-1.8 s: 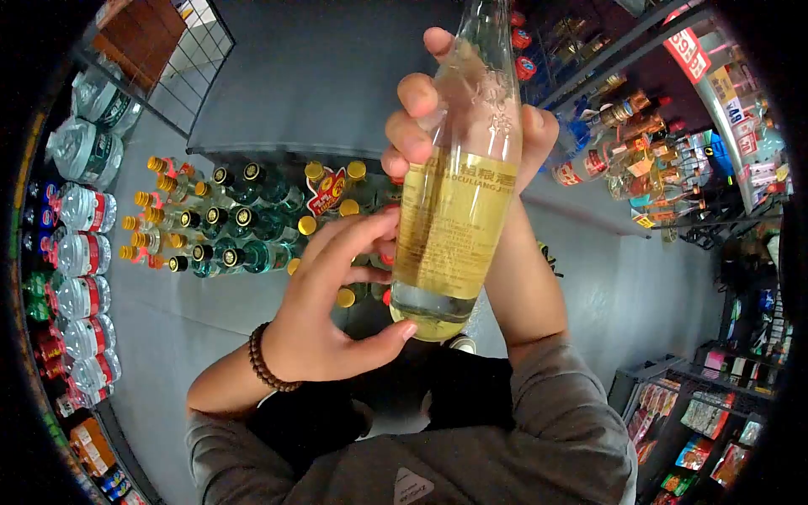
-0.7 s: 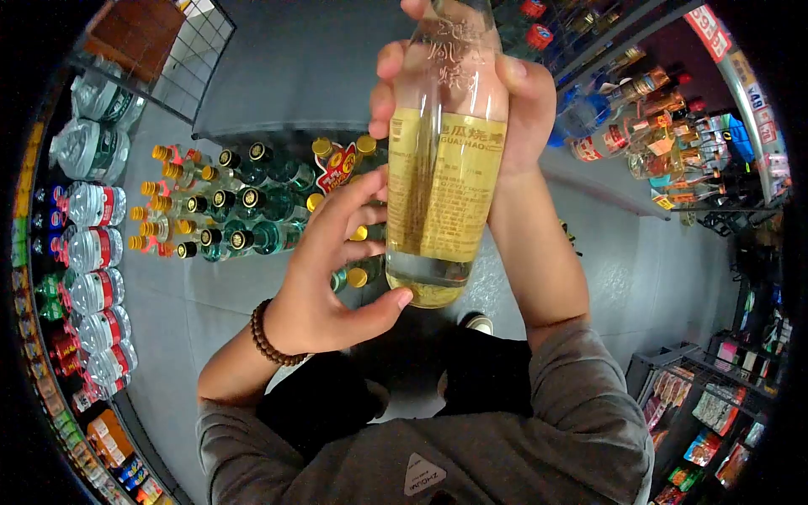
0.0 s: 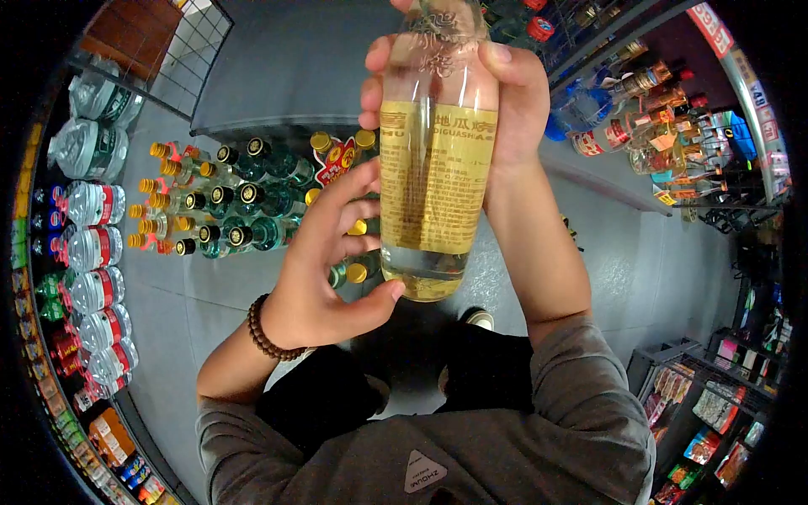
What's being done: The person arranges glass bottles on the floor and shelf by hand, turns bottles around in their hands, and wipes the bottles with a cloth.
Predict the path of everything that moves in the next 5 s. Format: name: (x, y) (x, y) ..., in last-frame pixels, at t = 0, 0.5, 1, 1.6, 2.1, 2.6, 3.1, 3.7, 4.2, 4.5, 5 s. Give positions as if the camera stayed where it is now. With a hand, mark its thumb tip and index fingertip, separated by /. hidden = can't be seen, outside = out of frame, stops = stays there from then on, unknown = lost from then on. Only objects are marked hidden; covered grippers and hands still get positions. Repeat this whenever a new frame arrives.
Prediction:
clear glass liquor bottle with orange-brown label: (437, 144) (435, 146) (428, 146) (424, 145) (429, 146) (432, 148) (436, 150) (428, 151) (425, 149) (424, 145) (419, 139)
right hand: (493, 51)/outside (494, 45)/outside (496, 51)/outside (469, 48)/(387, 6) (482, 53)/(384, 5) (478, 41)/(367, 3) (523, 59)/outside (494, 61)/(380, 3) (478, 57)/(377, 3) (473, 64)/(382, 8) (464, 53)/(365, 57)

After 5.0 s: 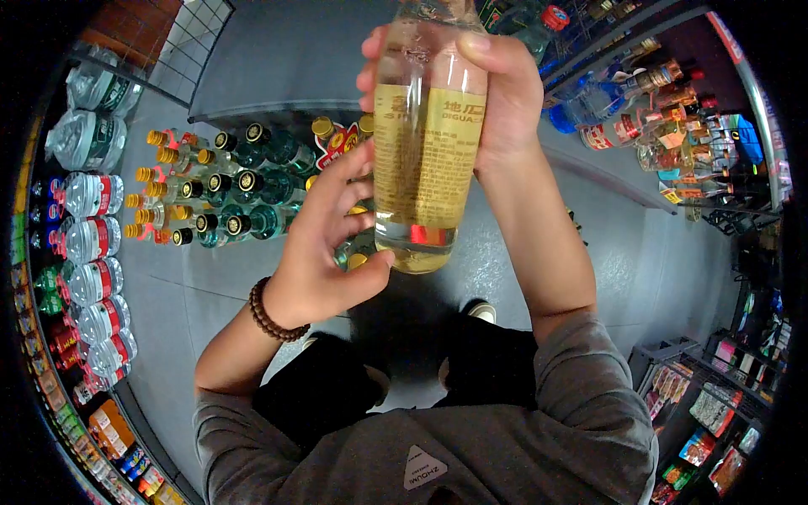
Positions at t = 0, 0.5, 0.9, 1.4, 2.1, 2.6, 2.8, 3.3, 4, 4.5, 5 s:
clear glass liquor bottle with orange-brown label: (429, 125) (420, 124) (417, 123) (434, 125) (458, 134) (466, 116) (452, 58) (443, 10) (428, 14) (426, 20) (425, 29)
left hand: (388, 257)/(367, 142) (390, 253)/(363, 139) (391, 253)/(361, 139) (395, 263)/(375, 143) (404, 276)/(403, 151) (404, 276)/(405, 148) (403, 208)/(383, 105) (397, 99)/(386, 32) (421, 46)/(413, 22) (420, 46)/(420, 32) (421, 51)/(412, 33)
right hand: (482, 34)/(372, 37) (449, 35)/outside (452, 35)/(380, 17) (497, 43)/outside (529, 47)/outside (557, 53)/outside outside outside (399, 9)/outside (399, 11)/outside (405, 16)/outside

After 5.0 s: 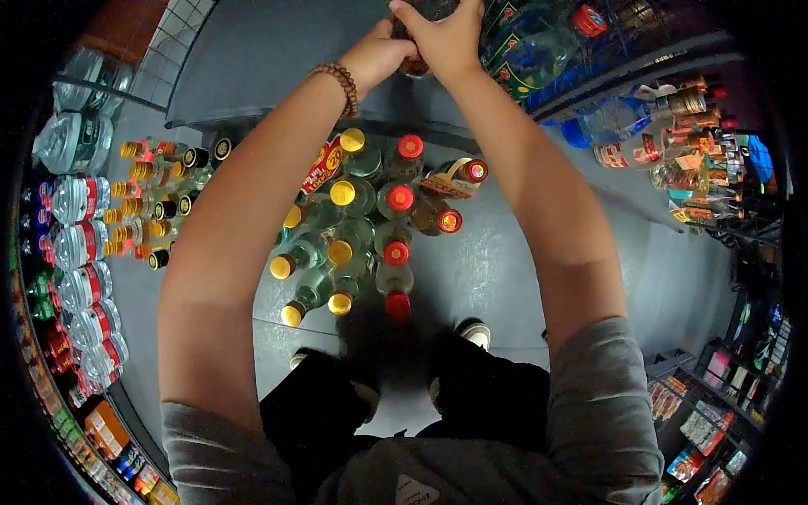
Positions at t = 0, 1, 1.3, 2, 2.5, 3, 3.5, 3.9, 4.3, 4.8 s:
clear glass liquor bottle with orange-brown label: (424, 23) outside outside outside outside outside outside (483, 41) stops
left hand: (419, 49)/(409, 27) (442, 17)/(445, 19) (447, 9)/(446, 9) (459, 6)/(464, 5) (456, 10)/(467, 7) (458, 6)/(472, 9) (468, 9)/outside (450, 36)/(459, 26) (381, 189)/(396, 173) (353, 232)/(367, 213)
right hand: (401, 7)/outside (443, 36)/(449, 17) (447, 23)/(476, 12) (461, 16)/(486, 5) (462, 17)/(488, 9) (462, 16)/(492, 7) (462, 19)/(487, 13) (546, 95)/(535, 70) (482, 236)/(479, 203) (439, 235)/(446, 204)

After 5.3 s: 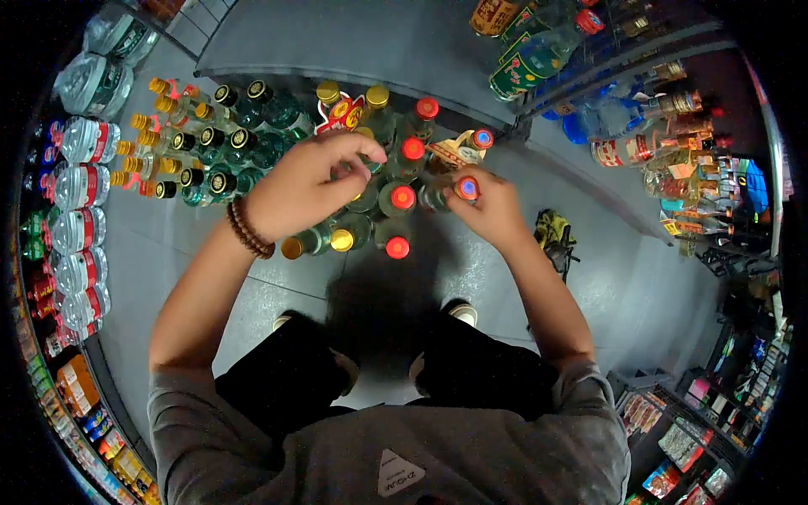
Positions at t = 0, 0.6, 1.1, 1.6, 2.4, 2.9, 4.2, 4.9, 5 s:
clear glass liquor bottle with orange-brown label: (444, 193) (561, 214) (486, 129) (444, 96) (385, 79) (371, 76) (469, 12) (470, 40) (471, 38)
left hand: (360, 179)/(375, 160) (491, 285)/(508, 172) (457, 222)/(441, 111) (442, 196)/(440, 112) (329, 35)/(413, 67) (302, 31)/(403, 55) (434, 9)/outside (439, 15)/(448, 23) (440, 14)/(449, 21)
right hand: (446, 195)/(457, 180) (648, 174)/(644, 136) outside/(565, 26) outside (425, 10)/outside (386, 60)/(395, 21) (470, 34)/outside (464, 55)/(499, 26) (465, 54)/(499, 27)

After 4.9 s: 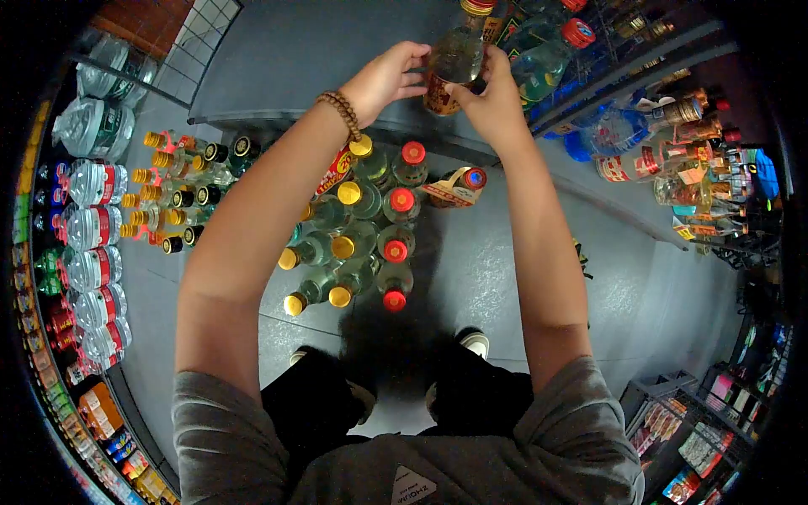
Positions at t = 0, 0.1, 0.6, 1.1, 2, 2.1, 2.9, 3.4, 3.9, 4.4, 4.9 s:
clear glass liquor bottle with orange-brown label: (454, 66) (456, 64) (461, 60) (476, 41) (484, 32) (484, 31) (482, 38) (485, 33) (486, 29) (485, 34) (479, 50)
left hand: (415, 46)/(429, 50) (416, 44)/(430, 48) (434, 49)/(435, 49) (455, 30)/(465, 40) (466, 31)/(481, 37) (464, 32)/(477, 35) (452, 32)/(447, 26) (471, 30)/(465, 17) (473, 31)/(468, 18) (469, 32)/(464, 18) (425, 28)/(439, 21)
right hand: (449, 85)/(483, 47) (450, 84)/(484, 48) (452, 107)/(462, 67) (451, 80)/(464, 56) (454, 69)/(466, 46) (454, 69)/(467, 45) (471, 101)/(488, 61) (455, 77)/(463, 61) (461, 71)/(468, 53) (452, 80)/(460, 58) (541, 101)/(518, 101)

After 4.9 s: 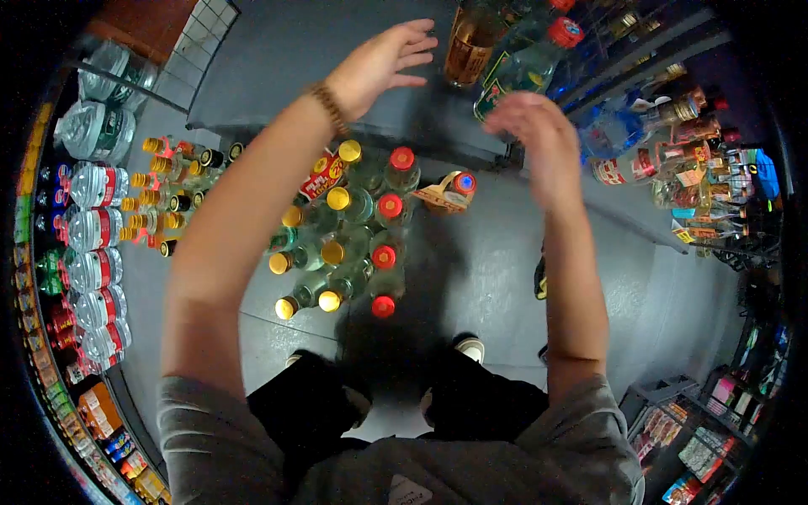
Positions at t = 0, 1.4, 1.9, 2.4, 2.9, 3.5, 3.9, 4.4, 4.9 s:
glass liquor bottle with a "20" price tag collar: (444, 192) (456, 192) (515, 182) (488, 152) (497, 127) (468, 138) (470, 84) (463, 80) (454, 75)
left hand: (411, 33)/(427, 25) (307, 232)/(332, 214) (360, 218)/(377, 181) (440, 152)/(439, 130) (451, 136)/(421, 56) (507, 2)/(541, 68) (415, 21)/(445, 43) (416, 34)/(441, 44) (407, 43)/(433, 46)
right hand: (529, 103)/(506, 103) (443, 211)/(464, 176) (503, 191)/(535, 142) (461, 179)/(498, 113) (460, 164)/(501, 90) (434, 177)/(477, 100) (442, 113)/(482, 67) (444, 98)/(474, 61) (435, 90)/(464, 60)

